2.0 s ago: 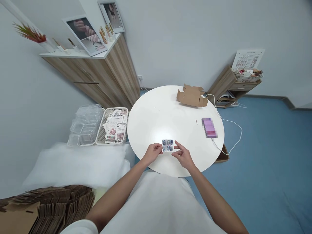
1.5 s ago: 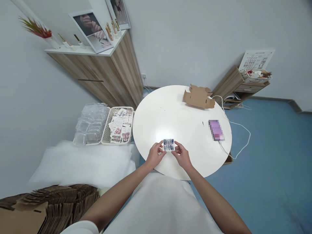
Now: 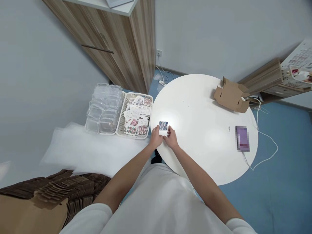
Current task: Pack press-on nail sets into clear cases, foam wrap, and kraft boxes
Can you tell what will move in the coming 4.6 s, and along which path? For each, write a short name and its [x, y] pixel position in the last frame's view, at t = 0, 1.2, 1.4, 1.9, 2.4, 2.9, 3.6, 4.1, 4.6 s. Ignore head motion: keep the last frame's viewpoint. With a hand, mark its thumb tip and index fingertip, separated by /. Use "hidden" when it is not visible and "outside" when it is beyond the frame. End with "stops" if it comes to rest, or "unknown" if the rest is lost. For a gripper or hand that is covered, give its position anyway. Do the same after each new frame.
clear hinged plastic case: hidden hidden hidden hidden [95, 127] [156, 140] [221, 171] [225, 171] [223, 172]
left hand: [161, 136]/[159, 125] [149, 174]/[147, 164] [133, 173]/[130, 162] [88, 128]/[84, 121] [92, 126]/[91, 120] [152, 139]/[151, 133] [222, 172]/[217, 164] [223, 174]/[215, 167] [215, 186]/[212, 155]
right hand: [164, 137]/[169, 126] [161, 164]/[158, 159] [146, 159]/[144, 155] [102, 139]/[103, 127] [97, 137]/[98, 123] [163, 149]/[164, 138] [220, 177]/[220, 168] [230, 177]/[232, 168] [225, 185]/[227, 176]

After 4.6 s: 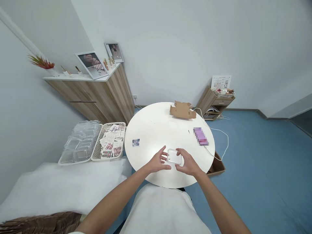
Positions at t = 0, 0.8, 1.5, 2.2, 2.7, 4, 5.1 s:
left hand: [171, 168]/[167, 148] [173, 163]/[171, 149] [174, 162]/[172, 148] [173, 167]/[172, 150] [171, 162]/[171, 159] [175, 163]/[172, 157] [153, 165]/[152, 160]
right hand: [178, 166]/[177, 157] [177, 162]/[178, 155] [177, 160]/[179, 155] [175, 158]/[178, 154] [179, 149]/[178, 151] [183, 163]/[180, 156] [179, 156]/[184, 147]

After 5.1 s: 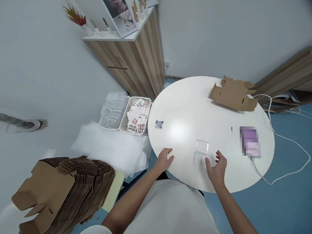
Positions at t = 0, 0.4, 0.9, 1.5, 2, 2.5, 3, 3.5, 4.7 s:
card of dark blue press-on nails: [159, 125] [159, 125] [159, 124] [165, 138] [197, 167] [202, 160] [202, 159] [201, 162] [210, 170]
clear hinged plastic case: [201, 155] [201, 155] [201, 155] [201, 155] [201, 155] [201, 155] [202, 154] [202, 156] [210, 166]
left hand: [173, 157]/[173, 150] [140, 149]/[140, 143] [157, 131]/[155, 123] [162, 144]/[162, 132] [189, 170]/[195, 158] [196, 166]/[201, 155] [195, 165]/[199, 152] [196, 165]/[198, 161] [202, 167]/[201, 163]
right hand: [208, 159]/[218, 151] [158, 146]/[156, 139] [162, 129]/[164, 121] [168, 144]/[170, 133] [201, 175]/[203, 161] [206, 168]/[206, 156] [205, 168]/[206, 155] [208, 167]/[206, 157] [224, 165]/[219, 161]

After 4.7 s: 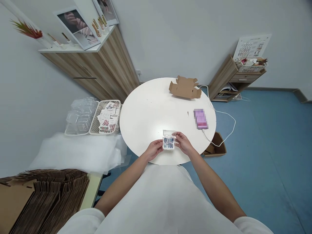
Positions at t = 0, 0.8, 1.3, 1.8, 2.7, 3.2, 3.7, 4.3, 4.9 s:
card of dark blue press-on nails: [169, 143] [171, 142] [170, 144] [170, 143] [132, 130] [129, 123] stops
clear hinged plastic case: [169, 141] [171, 142] [170, 144] [170, 143] [132, 130] [129, 123] stops
left hand: [164, 144]/[164, 141] [168, 146]/[168, 145] [167, 147]/[167, 146] [166, 148]/[165, 142] [130, 136]/[129, 131] [127, 129]/[125, 124] [125, 137]/[123, 131] [106, 167]/[100, 162] [101, 173]/[99, 166]
right hand: [177, 136]/[175, 135] [176, 146]/[177, 138] [174, 148]/[176, 139] [173, 146]/[176, 142] [134, 134]/[137, 128] [129, 127]/[135, 121] [132, 135]/[137, 128] [104, 154]/[101, 146] [99, 148]/[99, 148]

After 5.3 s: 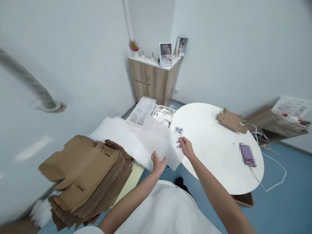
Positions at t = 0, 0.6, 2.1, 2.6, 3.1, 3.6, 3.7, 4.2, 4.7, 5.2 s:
card of dark blue press-on nails: [179, 131] [179, 131] [179, 131] [181, 131] [208, 148] [218, 158] [220, 158] [221, 162] stops
clear hinged plastic case: [179, 131] [179, 131] [179, 131] [181, 131] [208, 148] [218, 158] [220, 158] [221, 162] [221, 162] [219, 164]
white foam wrap sheet: [161, 142] [206, 153] [209, 149] [209, 149] [209, 149] [209, 149] [209, 149] [209, 149] [209, 154] [208, 152]
left hand: [164, 157]/[155, 151] [200, 158]/[195, 147] [182, 141]/[180, 136] [177, 136]/[175, 133] [198, 154]/[199, 150] [203, 165]/[204, 159] [204, 166]/[205, 159] [203, 174]/[204, 168] [203, 168]/[202, 169] [203, 164]/[206, 164]
right hand: [180, 139]/[178, 141] [226, 169]/[223, 169] [193, 145]/[193, 142] [183, 137]/[184, 133] [211, 158]/[210, 153] [215, 170]/[213, 162] [215, 171]/[213, 164] [214, 174]/[210, 174] [216, 179]/[214, 178] [217, 173]/[213, 170]

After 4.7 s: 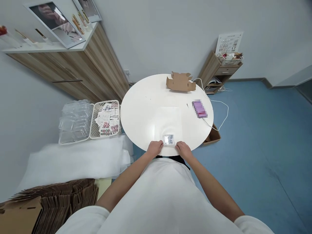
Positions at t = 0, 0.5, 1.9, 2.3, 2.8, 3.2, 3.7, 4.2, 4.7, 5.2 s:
white foam wrap sheet: [168, 127] [168, 126] [168, 131] [169, 132] [166, 135] [167, 133] [168, 134] [165, 133] [164, 133] [160, 135]
left hand: [163, 145]/[163, 147] [162, 141]/[165, 140] [163, 137]/[164, 137] [160, 136]/[159, 131] [166, 149]/[167, 142] [165, 139]/[164, 138] [165, 144]/[167, 137] [166, 148]/[168, 138] [164, 150]/[166, 140] [158, 143]/[154, 140]
right hand: [177, 147]/[176, 147] [177, 141]/[174, 141] [171, 136]/[171, 136] [180, 137]/[177, 134] [172, 149]/[170, 143] [171, 140]/[172, 139] [177, 139]/[184, 132] [171, 135]/[170, 134] [171, 140]/[170, 133] [167, 144]/[166, 135]

